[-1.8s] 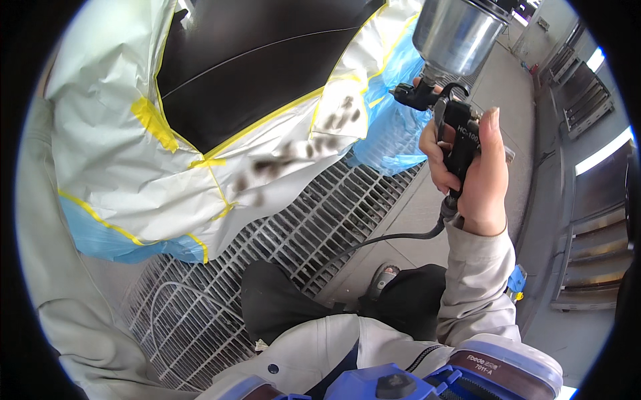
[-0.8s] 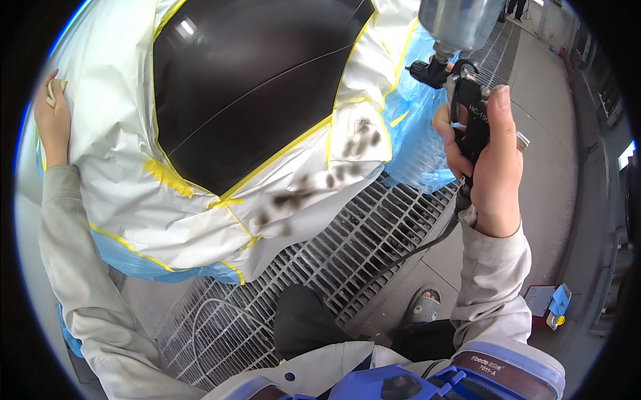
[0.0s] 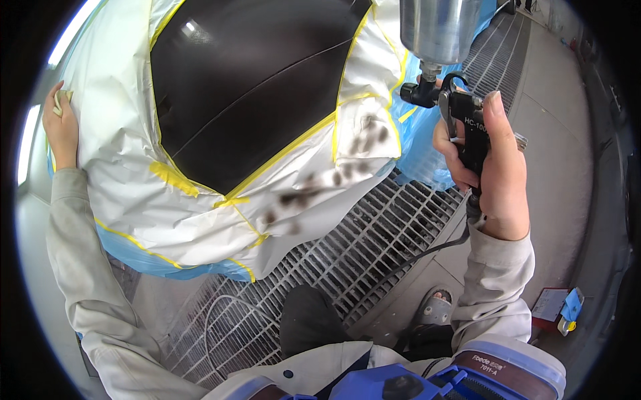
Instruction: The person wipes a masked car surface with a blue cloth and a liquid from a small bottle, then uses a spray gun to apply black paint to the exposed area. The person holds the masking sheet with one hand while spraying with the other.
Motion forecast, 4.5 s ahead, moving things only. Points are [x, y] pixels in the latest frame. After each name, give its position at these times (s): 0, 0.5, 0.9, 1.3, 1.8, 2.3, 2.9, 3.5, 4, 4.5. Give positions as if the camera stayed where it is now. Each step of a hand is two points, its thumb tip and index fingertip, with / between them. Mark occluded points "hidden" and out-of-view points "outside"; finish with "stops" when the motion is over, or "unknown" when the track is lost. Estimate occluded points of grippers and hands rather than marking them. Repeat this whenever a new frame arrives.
black spray gun with metal cup: [457, 100] [456, 109] [467, 86] [449, 103] [447, 105] [469, 98] [459, 105] [472, 96] [464, 104] [448, 117]
small pale yellow cloth: [62, 100] [60, 104] [57, 106] [55, 108] stops
right hand: [492, 85]/[450, 136] [490, 93]/[432, 102] [492, 79]/[439, 97] [480, 85]/[424, 96] [473, 86]/[428, 117] [501, 94]/[455, 132] [494, 92]/[450, 128] [502, 89]/[460, 125] [504, 91]/[432, 97] [474, 103]/[435, 141]

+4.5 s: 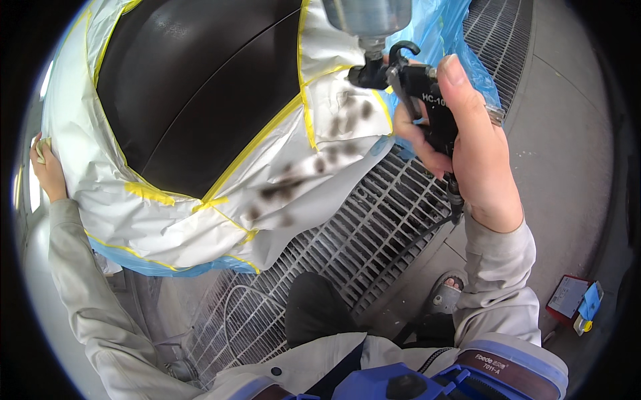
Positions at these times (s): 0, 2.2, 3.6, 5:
black spray gun with metal cup: [413, 80] [306, 225] [332, 208] [284, 248]
small pale yellow cloth: [42, 149] hidden [251, 151] [247, 284]
left hand: [41, 144]/[39, 133] [63, 189]/[65, 192] [257, 141]/[251, 156] [289, 291]/[227, 219]
right hand: [446, 52]/[404, 115] [342, 235]/[311, 251] [354, 230]/[327, 185] [306, 291]/[298, 230]

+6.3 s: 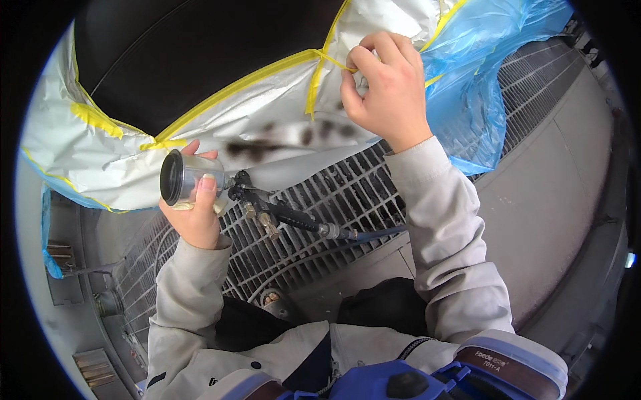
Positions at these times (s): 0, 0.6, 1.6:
black spray gun with metal cup: [240, 192] [230, 191] [224, 176]
small pale yellow cloth: [184, 205] [204, 209] [212, 191]
strip of yellow masking tape: [339, 63] [318, 87] hidden
left hand: [211, 176]/[192, 143] [230, 182]/[201, 154] [237, 166]/[208, 154]
right hand: [351, 69]/[357, 67] [347, 109]/[354, 106] [278, 89]/[289, 67]

